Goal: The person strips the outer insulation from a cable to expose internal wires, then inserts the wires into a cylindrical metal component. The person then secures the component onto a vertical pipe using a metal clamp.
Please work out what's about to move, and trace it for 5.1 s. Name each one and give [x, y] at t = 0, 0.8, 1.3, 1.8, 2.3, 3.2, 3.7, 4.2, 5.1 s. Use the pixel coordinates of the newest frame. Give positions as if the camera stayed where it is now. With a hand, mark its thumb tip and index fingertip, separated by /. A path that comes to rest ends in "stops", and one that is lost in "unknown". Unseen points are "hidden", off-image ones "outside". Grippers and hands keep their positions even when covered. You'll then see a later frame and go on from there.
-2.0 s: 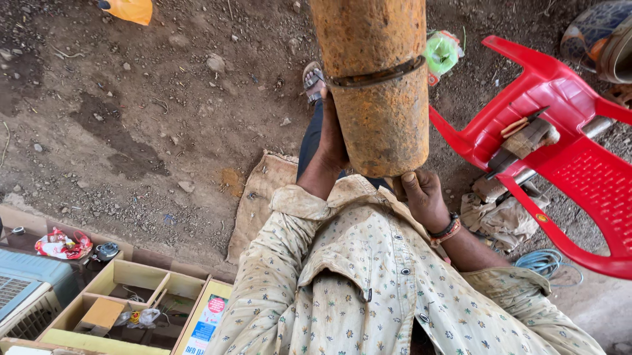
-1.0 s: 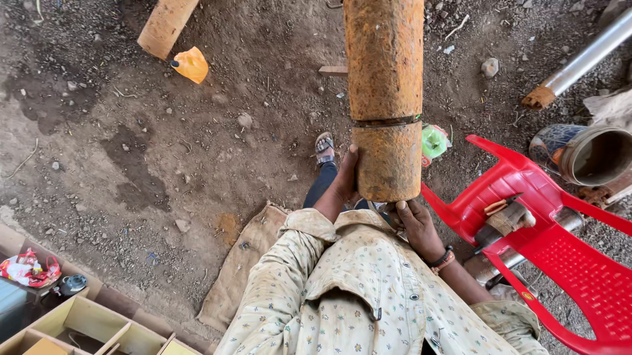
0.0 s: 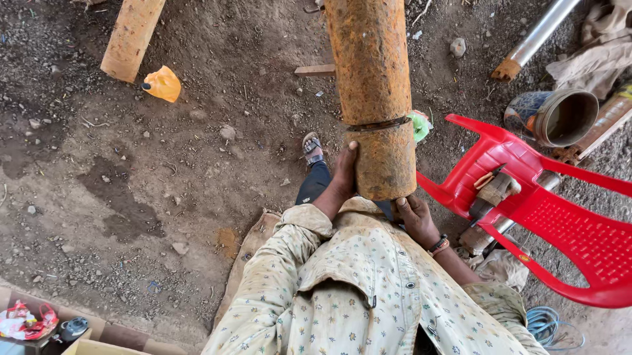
rusty cylindrical metal end cap: [384, 162] [383, 142] [381, 138] [384, 145] [382, 147] [396, 154] [405, 162] [398, 155] [389, 151]
flat gray-brown cable: [395, 209] [393, 188] [414, 197] stops
left hand: [351, 142]/[366, 136] [349, 125]/[374, 113] [348, 118]/[378, 107] [348, 128]/[374, 119] [346, 132]/[375, 122] [359, 141]/[377, 131] [368, 150]/[374, 137] [362, 143]/[377, 131] [336, 130]/[376, 124]
right hand: [401, 198]/[394, 206] [394, 174]/[387, 184] [519, 73]/[466, 84] [417, 140]/[413, 123] [413, 137]/[392, 135] [429, 137]/[405, 134] [438, 140]/[415, 137] [431, 133]/[413, 126] [425, 131]/[402, 127]

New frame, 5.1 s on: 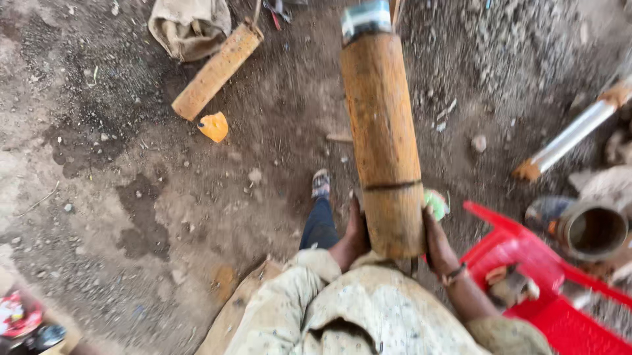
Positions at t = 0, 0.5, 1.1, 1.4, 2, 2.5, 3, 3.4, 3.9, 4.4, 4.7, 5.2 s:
rusty cylindrical metal end cap: [395, 222] [384, 220] [385, 220] [387, 220] [389, 228] [387, 226] [386, 237] [390, 244] [393, 250] [392, 253] [385, 253] [400, 271]
flat gray-brown cable: [414, 266] [408, 272] [413, 278] [409, 273] [408, 281] [409, 283] [410, 297] [409, 305] [413, 309] [410, 309] [409, 309] [401, 244]
left hand: [350, 192]/[388, 195] [350, 190]/[382, 192] [349, 196]/[377, 191] [350, 195]/[381, 191] [348, 199]/[385, 201] [349, 199]/[381, 196] [352, 211]/[383, 208] [356, 216]/[390, 218] [367, 216]/[399, 221] [359, 217]/[390, 217] [347, 215]/[381, 213] [361, 230]/[392, 233]
right hand: [431, 209]/[411, 203] [408, 280]/[396, 279] [410, 287]/[401, 295] [413, 282]/[404, 284] [408, 230]/[410, 204] [415, 295]/[402, 290] [410, 310]/[402, 316] [412, 326]/[405, 327] [415, 329]/[408, 333] [413, 326]/[405, 334] [412, 330]/[397, 324] [411, 328]/[402, 334]

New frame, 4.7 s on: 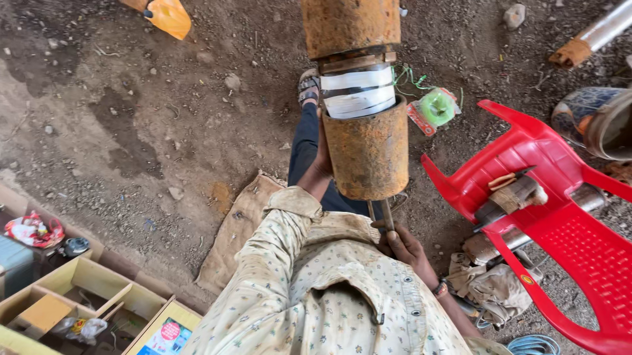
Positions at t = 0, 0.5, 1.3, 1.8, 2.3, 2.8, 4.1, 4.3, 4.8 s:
rusty cylindrical metal end cap: [367, 153] [384, 173] [374, 192] [365, 216] [353, 220] [366, 214] [428, 234] [454, 230] [509, 198]
flat gray-brown cable: [386, 215] [380, 138] [380, 143] [368, 157] [368, 157] [368, 157] [376, 221] [348, 233] [362, 232]
left hand: [319, 109]/[363, 104] [338, 127]/[378, 129] [336, 147]/[377, 150] [335, 165]/[376, 182] [336, 163]/[374, 178] [325, 167]/[367, 158] [361, 179]/[375, 189] [314, 174]/[334, 180] [302, 182]/[322, 188]
right hand: [392, 235]/[377, 229] [391, 233]/[381, 239] [383, 266]/[375, 261] [386, 275]/[389, 259] [364, 231]/[379, 214] [368, 230]/[383, 222] [429, 253]/[429, 253] [445, 246]/[448, 246] [489, 206]/[492, 210]

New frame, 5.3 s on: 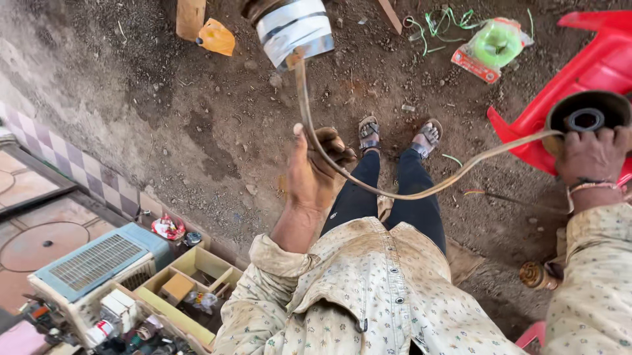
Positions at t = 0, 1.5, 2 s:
rusty cylindrical metal end cap: [587, 122] [548, 131] [548, 131]
flat gray-brown cable: [380, 192] [347, 134] [347, 134]
left hand: [296, 133]/[331, 135] [300, 121]/[307, 112] [258, 132]/[273, 135]
right hand: [555, 136]/[572, 141] [455, 148]/[457, 141] [412, 118]/[416, 113]

